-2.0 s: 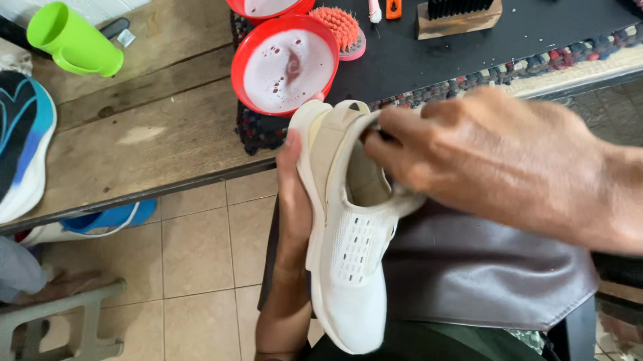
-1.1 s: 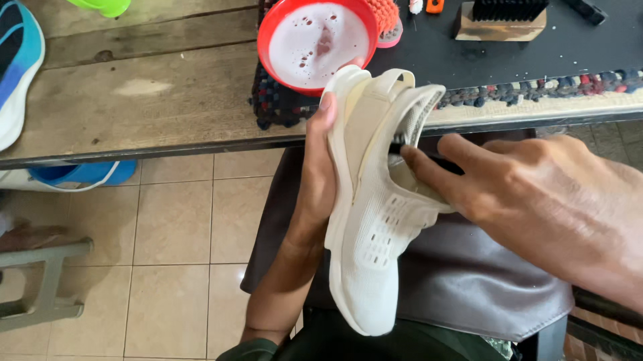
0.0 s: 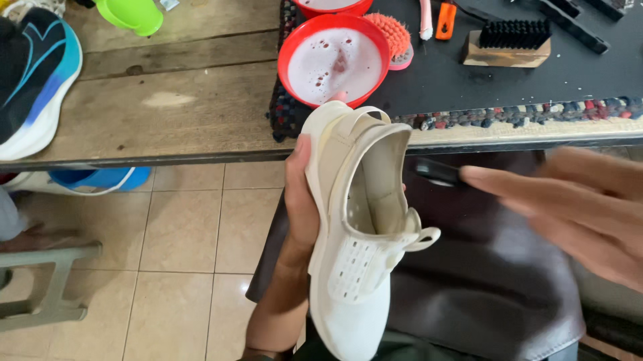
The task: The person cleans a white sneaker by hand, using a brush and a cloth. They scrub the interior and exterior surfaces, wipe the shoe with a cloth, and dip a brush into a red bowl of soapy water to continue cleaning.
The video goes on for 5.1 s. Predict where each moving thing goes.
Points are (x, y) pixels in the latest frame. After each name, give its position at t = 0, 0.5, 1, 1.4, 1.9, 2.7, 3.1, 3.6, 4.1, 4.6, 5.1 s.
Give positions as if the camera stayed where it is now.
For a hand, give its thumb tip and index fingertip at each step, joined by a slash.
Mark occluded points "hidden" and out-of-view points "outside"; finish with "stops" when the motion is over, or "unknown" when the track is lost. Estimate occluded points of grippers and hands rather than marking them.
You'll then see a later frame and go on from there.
white sneaker: (357, 236) (405, 251) (382, 262) (375, 258) (383, 256) (360, 264) (365, 251) (366, 259) (359, 263) (385, 270) (357, 262)
small black long-handled brush: (447, 174) (508, 181) (496, 203) (507, 193) (500, 199) (490, 210) (439, 234) (499, 198) (575, 159) (519, 108) (497, 34)
left hand: (302, 134)/(340, 95) (351, 174)/(365, 115) (336, 177)/(363, 129) (324, 183)/(354, 132) (344, 194)/(370, 142) (319, 192)/(352, 138) (322, 179)/(357, 128) (322, 174)/(357, 128) (297, 174)/(338, 130) (378, 175)/(411, 158) (341, 161)/(376, 144)
right hand: (551, 171)/(497, 153) (513, 207)/(463, 177) (506, 202)/(456, 183) (494, 232)/(445, 195) (461, 204)/(488, 240) (488, 224)/(436, 216) (460, 223)/(433, 210) (505, 215)/(434, 204) (594, 183)/(567, 147) (572, 85)/(573, 134) (556, 1)/(521, 49)

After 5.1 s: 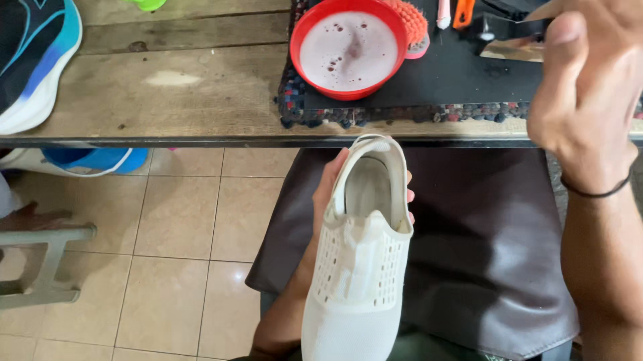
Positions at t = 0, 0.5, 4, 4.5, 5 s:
white sneaker: (360, 256) (308, 238) (349, 251) (361, 255) (381, 258)
small black long-handled brush: (517, 28) outside hidden hidden hidden
wooden block brush with black bristles: (512, 44) hidden (345, 16) (496, 181) (458, 195)
left hand: (348, 153)/(383, 137) (310, 119)/(328, 113) (316, 158)/(350, 141) (327, 164)/(352, 149) (342, 169)/(367, 152)
right hand: outside/(540, 45) (407, 15)/(412, 7) (358, 56)/(352, 5) (552, 165)/(493, 154) (499, 185)/(436, 180)

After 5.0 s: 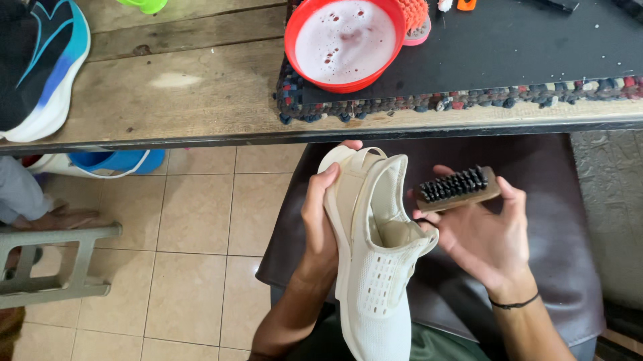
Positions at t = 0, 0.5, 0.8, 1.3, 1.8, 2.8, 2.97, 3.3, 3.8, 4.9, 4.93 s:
white sneaker: (374, 256) (416, 264) (429, 267) (411, 262) (388, 262) (405, 254) (401, 251) (409, 259) (407, 253) (363, 260) (359, 260)
wooden block brush with black bristles: (457, 189) (472, 203) (489, 195) (450, 196) (418, 207) (442, 168) (439, 159) (448, 164) (422, 190) (426, 171) (406, 189)
left hand: (333, 165)/(359, 148) (383, 188)/(391, 164) (392, 192)/(394, 171) (382, 173)/(396, 165) (379, 170)/(400, 168) (359, 170)/(370, 158) (353, 169)/(363, 159) (363, 175)/(375, 161) (360, 176)/(372, 162) (361, 160)/(388, 161) (361, 160)/(390, 161)
right hand: (500, 178)/(434, 173) (439, 231)/(536, 177) (456, 242)/(541, 184) (438, 230)/(498, 169) (423, 251)/(443, 185) (412, 191)/(502, 147) (399, 200)/(468, 141) (413, 204)/(492, 139) (405, 225)/(438, 163) (405, 220)/(460, 157) (403, 213)/(477, 150)

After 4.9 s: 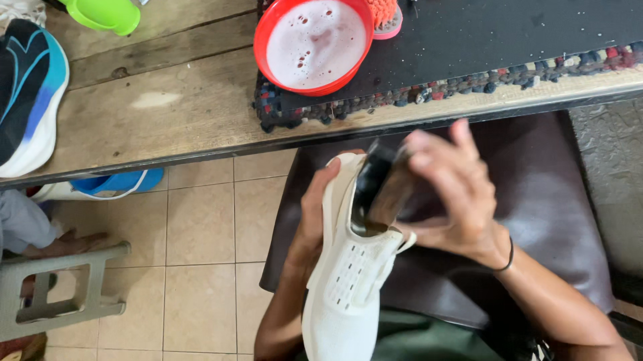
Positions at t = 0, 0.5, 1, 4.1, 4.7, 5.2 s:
white sneaker: (348, 263) (358, 258) (359, 228) (202, 246) (229, 257) (217, 258)
small black long-handled brush: hidden hidden hidden outside (304, 146) (329, 144)
wooden block brush with black bristles: (382, 189) (379, 187) (406, 190) (451, 40) stops
left hand: (340, 161)/(370, 158) (327, 159)/(352, 155) (318, 189)/(324, 160) (191, 125)/(227, 119) (151, 170)/(201, 141) (163, 157)/(210, 141)
right hand: (383, 213)/(448, 142) (382, 212)/(441, 132) (392, 232)/(442, 128) outside (312, 165)/(280, 164) (348, 160)/(288, 160)

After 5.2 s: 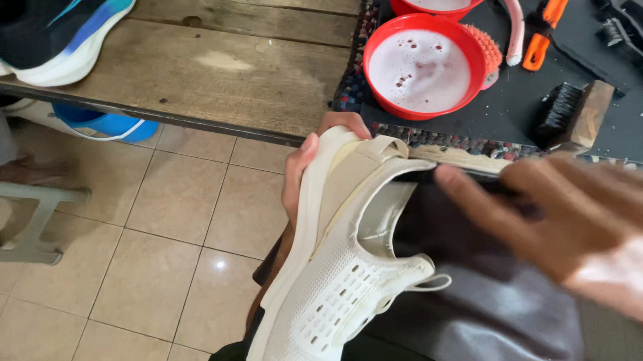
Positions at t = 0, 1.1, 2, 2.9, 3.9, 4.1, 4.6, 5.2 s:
white sneaker: (332, 261) (294, 49) (320, 75) (419, 104) (516, 159) (534, 152) (572, 165) (570, 151)
small black long-handled brush: (482, 183) (416, 85) (483, 56) (440, 203) (444, 215) (445, 218) (508, 263) (509, 249)
left hand: (310, 139)/(359, 139) (356, 169)/(316, 106) (245, 169)/(300, 104) (309, 177)/(320, 115) (353, 156)/(375, 116) (390, 163)/(389, 125) (421, 186)/(405, 138) (402, 172)/(399, 132)
right hand: (491, 204)/(430, 184) (385, 103)/(412, 129) (496, 57)/(495, 43) (463, 211)/(400, 191) (459, 238)/(438, 213) (456, 222)/(489, 265) (467, 212)/(497, 258) (460, 205)/(492, 245)

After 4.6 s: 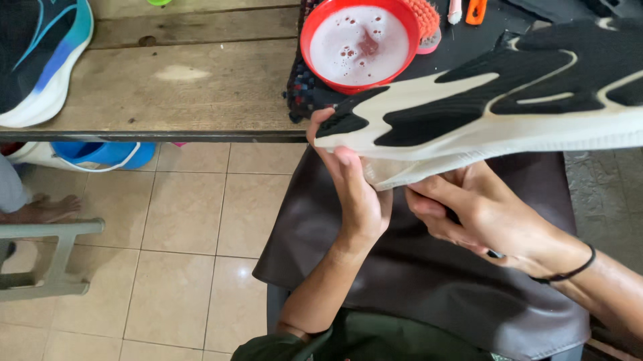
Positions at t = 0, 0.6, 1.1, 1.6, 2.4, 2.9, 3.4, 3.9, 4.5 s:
white sneaker: (482, 110) (496, 98) (485, 103) (418, 93) (470, 140) (471, 125) (483, 139) (495, 134) (484, 144)
small black long-handled brush: (454, 218) (454, 204) (456, 210) (457, 217) (408, 210) (383, 207) (391, 204) (399, 202) hidden
left hand: (343, 157)/(336, 114) (338, 147)/(339, 110) (333, 146)/(347, 113) (289, 134)/(342, 84) (300, 151)/(329, 110) (302, 144)/(338, 105) (327, 164)/(349, 123) (334, 151)/(360, 118) (343, 172)/(358, 135)
right hand: (411, 176)/(444, 214) (403, 170)/(439, 203) (400, 192)/(387, 194) (419, 219)/(420, 184) (402, 217)/(434, 247) (397, 217)/(410, 233) (411, 215)/(428, 239) (414, 204)/(438, 228) (419, 216)/(431, 240)

